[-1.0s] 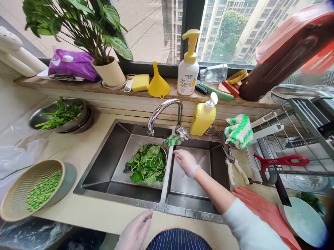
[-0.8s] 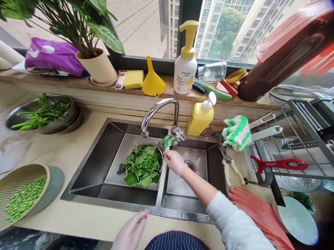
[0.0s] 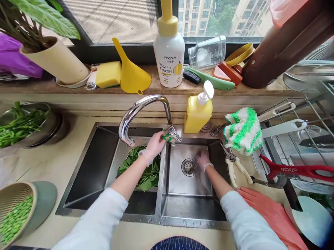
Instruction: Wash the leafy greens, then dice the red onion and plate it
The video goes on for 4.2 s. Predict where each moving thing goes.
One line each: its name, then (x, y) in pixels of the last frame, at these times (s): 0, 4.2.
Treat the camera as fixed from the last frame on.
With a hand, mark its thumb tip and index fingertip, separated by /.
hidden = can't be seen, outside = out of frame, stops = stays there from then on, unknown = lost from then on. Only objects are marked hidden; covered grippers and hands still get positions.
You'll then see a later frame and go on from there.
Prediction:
left hand: (164, 140)/(166, 134) (154, 188)/(156, 182)
right hand: (199, 156)/(203, 151) (196, 168)/(194, 164)

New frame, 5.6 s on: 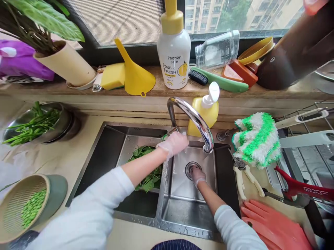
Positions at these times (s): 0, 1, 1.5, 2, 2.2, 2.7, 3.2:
steel bowl: (148, 167) hidden hidden (195, 192) (195, 191) (182, 181) (190, 184)
bunch of leafy greens: (146, 169) hidden hidden (204, 205) (207, 200) (202, 180) (217, 189)
right hand: (192, 173)/(192, 170) (194, 212)/(195, 208) (203, 238)/(198, 231) (222, 226)/(218, 213) (206, 213)/(213, 194) (205, 181)/(203, 170) (181, 179)/(180, 162)

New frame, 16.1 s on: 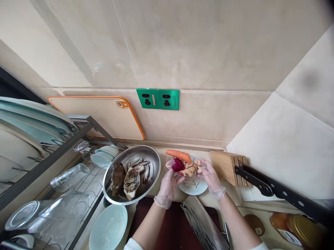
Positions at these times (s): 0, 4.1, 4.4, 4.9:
red onion: (177, 165) (191, 242) (194, 245) (194, 244)
bunch of carrot, ginger and garlic: (187, 164) (212, 188) stops
cleaver with dark handle: (202, 224) outside outside outside
left hand: (174, 167)/(175, 161) outside outside outside/(195, 248)

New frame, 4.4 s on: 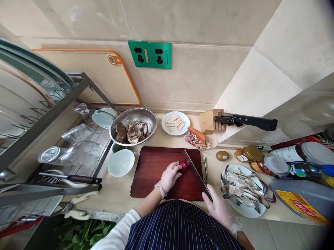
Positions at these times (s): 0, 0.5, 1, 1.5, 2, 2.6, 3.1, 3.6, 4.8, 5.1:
cleaver with dark handle: (195, 172) (193, 172) (191, 170) (189, 167) (187, 167) (187, 167) (189, 169) (194, 168) hidden (200, 180)
left hand: (180, 174)/(184, 168) (180, 173)/(183, 168) (181, 173)/(183, 168) (180, 172)/(182, 169) (181, 171)/(182, 169) (181, 171)/(183, 169) (177, 176)/(178, 174) (179, 170)/(181, 170) (184, 174)/(194, 163) (186, 173)/(189, 160)
right hand: (203, 194)/(204, 187) (204, 191)/(202, 185) (204, 188)/(203, 183) (197, 184)/(197, 180) (195, 183)/(195, 177) (195, 186)/(194, 184) (197, 186)/(198, 183) (202, 187)/(202, 183) unknown

